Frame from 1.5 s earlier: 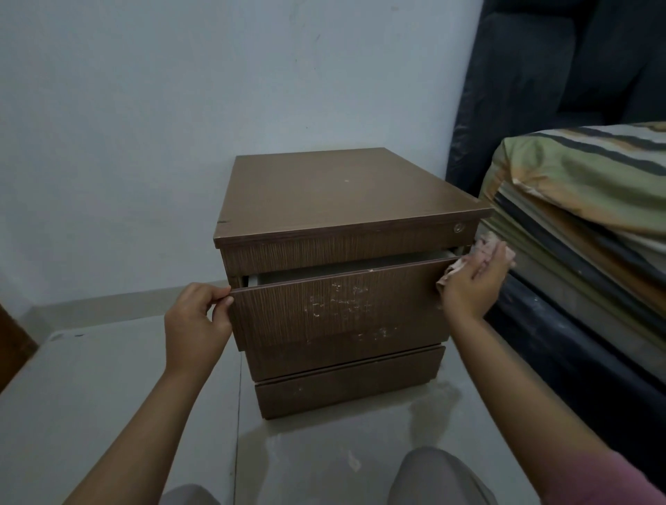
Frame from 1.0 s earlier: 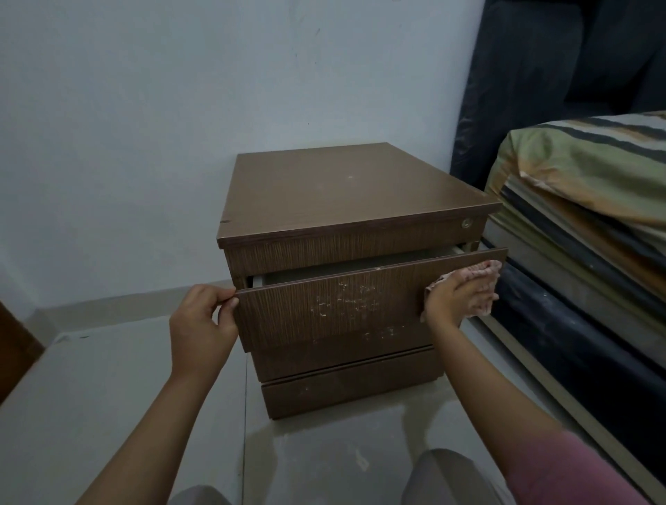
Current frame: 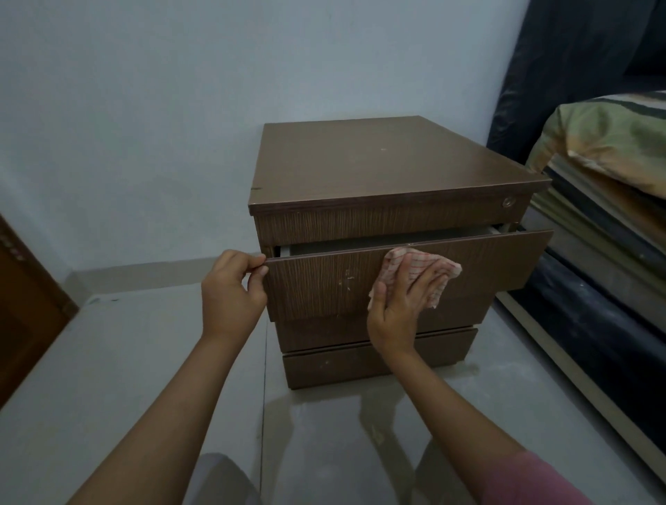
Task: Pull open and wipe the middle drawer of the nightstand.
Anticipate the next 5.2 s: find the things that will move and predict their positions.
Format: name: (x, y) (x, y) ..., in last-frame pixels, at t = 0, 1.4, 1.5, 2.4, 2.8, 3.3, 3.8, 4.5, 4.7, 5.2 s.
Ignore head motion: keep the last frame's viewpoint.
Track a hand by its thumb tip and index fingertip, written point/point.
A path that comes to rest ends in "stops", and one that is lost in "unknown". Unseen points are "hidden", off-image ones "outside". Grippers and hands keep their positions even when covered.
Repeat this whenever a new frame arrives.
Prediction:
red and white checkered cloth: (418, 272) (415, 264) (406, 259) (517, 250) (552, 245) (520, 275) (438, 286) (397, 286) (433, 269) (441, 254)
brown wood-grain drawer: (404, 277) (403, 278) (402, 278) (402, 275) (405, 276) (402, 277) (404, 278) (400, 277) (397, 271) (395, 261)
left hand: (259, 269)/(263, 265) (260, 268)/(263, 263) (260, 269)/(263, 263) (260, 269)/(262, 264) (260, 269)/(263, 265) (260, 269)/(261, 266) (259, 268)/(261, 266) (260, 266)/(261, 263) (260, 261)/(261, 258) (259, 251)/(262, 247)
right hand: (381, 276)/(411, 249) (391, 253)/(432, 244) (384, 245)/(422, 231) (499, 231)/(521, 221) (545, 229)/(568, 220) (519, 257)/(544, 263) (434, 267)/(462, 267) (369, 275)/(406, 266) (411, 258)/(445, 245) (416, 243)/(447, 230)

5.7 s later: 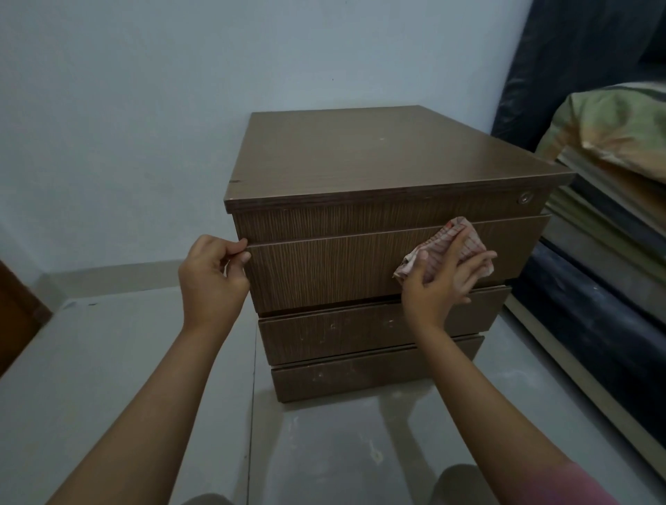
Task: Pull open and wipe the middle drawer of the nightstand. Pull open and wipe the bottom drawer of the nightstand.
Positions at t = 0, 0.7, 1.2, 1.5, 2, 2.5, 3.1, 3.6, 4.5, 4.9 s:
red and white checkered cloth: (450, 253) (446, 253) (437, 258) (368, 332) (312, 335) (347, 330) (436, 318) (489, 307) (490, 325) (468, 325)
brown wood-grain drawer: (387, 326) (387, 326) (384, 331) (386, 334) (378, 345) (381, 345) (388, 344) (399, 342) (388, 358) (385, 370)
left hand: (240, 255)/(243, 250) (264, 333)/(257, 306) (264, 330)/(262, 318) (260, 328)/(262, 324) (256, 338)/(260, 330) (256, 338)/(260, 332) (256, 339)/(259, 333) (256, 340)/(261, 335) (265, 337)/(268, 331) (264, 336)/(267, 331)
right hand: (421, 249)/(465, 229) (421, 247)/(464, 231) (424, 265)/(451, 240) (365, 330)/(390, 309) (285, 324)/(322, 307) (322, 318)/(358, 304) (419, 304)/(452, 295) (476, 294)/(506, 287) (500, 321)/(526, 318) (464, 316)/(495, 311)

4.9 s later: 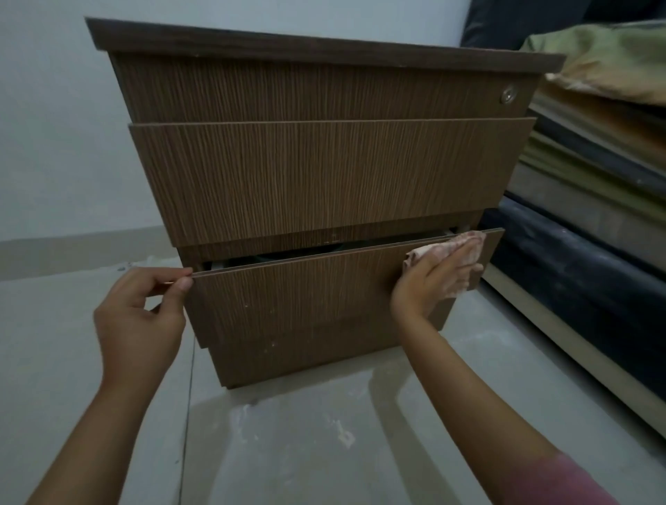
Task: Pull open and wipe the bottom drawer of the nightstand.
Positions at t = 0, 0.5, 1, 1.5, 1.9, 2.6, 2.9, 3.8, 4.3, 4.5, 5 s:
red and white checkered cloth: (447, 260) (432, 272) (379, 276) (375, 273) (364, 294) (307, 294) (334, 290) (295, 295) (244, 308) (282, 312) (356, 283)
right hand: (444, 247)/(477, 243) (421, 259)/(454, 252) (353, 272)/(390, 253) (353, 261)/(396, 250) (340, 284)/(384, 274) (271, 299)/(316, 266) (299, 286)/(350, 266) (258, 287)/(313, 268) (203, 317)/(248, 281) (243, 320)/(286, 287) (324, 279)/(371, 260)

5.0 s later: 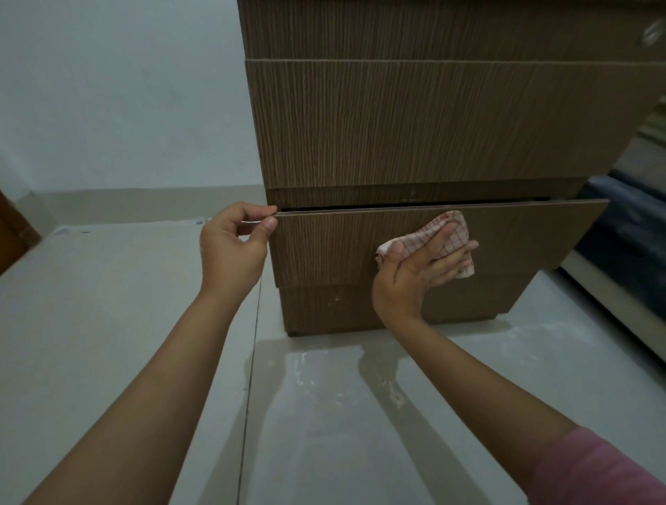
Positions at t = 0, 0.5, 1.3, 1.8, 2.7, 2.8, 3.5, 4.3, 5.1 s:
red and white checkered cloth: (431, 244) (437, 227) (418, 237) (401, 275) (350, 304) (362, 303) (406, 301) (470, 295) (510, 292)
brown wood-grain drawer: (432, 245) (426, 237) (421, 234) stops
brown wood-grain drawer: (429, 300) (429, 300) (429, 300) (411, 293) (398, 316) (398, 316) (414, 317) (428, 317) (433, 317)
left hand: (272, 219)/(276, 209) (271, 214)/(272, 203) (282, 292)/(275, 274) (279, 293)/(280, 283) (279, 307)/(280, 300) stops
right hand: (399, 237)/(449, 222) (400, 223)/(448, 203) (391, 237)/(433, 216) (383, 274)/(424, 256) (327, 293)/(379, 283) (341, 293)/(391, 283) (389, 286)/(426, 271) (460, 284)/(492, 273) (506, 282)/(538, 268)

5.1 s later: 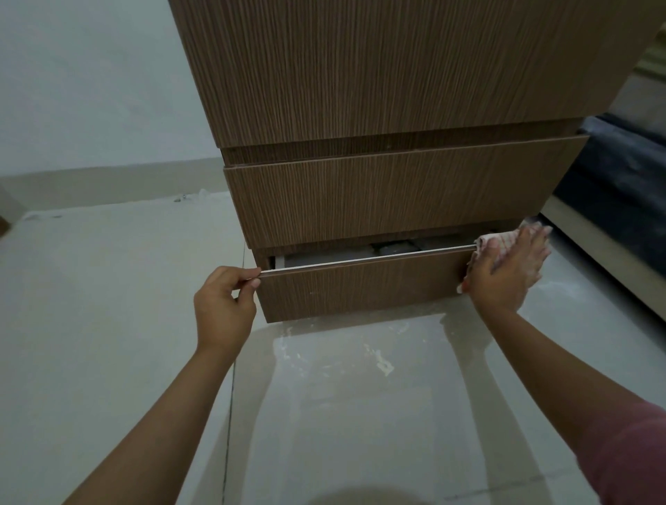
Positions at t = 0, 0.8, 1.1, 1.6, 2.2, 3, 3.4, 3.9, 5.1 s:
red and white checkered cloth: (499, 252) (498, 270) (495, 260) (465, 275) (434, 280) (382, 291) (328, 285) (341, 291) (373, 285)
right hand: (495, 242)/(529, 225) (507, 257)/(532, 263) (492, 245)/(527, 251) (464, 258)/(500, 266) (417, 268)/(463, 270) (358, 283)/(409, 274) (300, 277)/(356, 264) (315, 281)/(368, 276) (354, 270)/(405, 265)

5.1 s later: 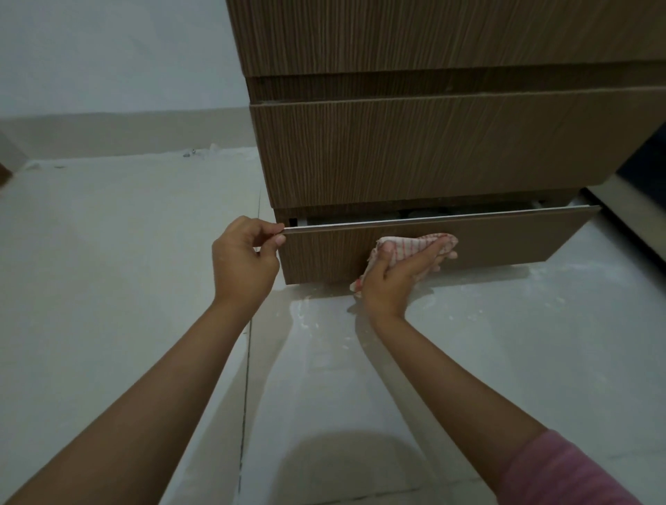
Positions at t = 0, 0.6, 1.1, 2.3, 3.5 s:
red and white checkered cloth: (406, 256) (386, 248) (357, 288) (354, 319) hidden
left hand: (278, 236)/(278, 228) (281, 224)/(274, 214) (342, 286)/(353, 265) (334, 295)/(345, 274) unknown
right hand: (386, 238)/(443, 235) (366, 248)/(411, 217) (342, 303)/(364, 253) (359, 330)/(372, 285) unknown

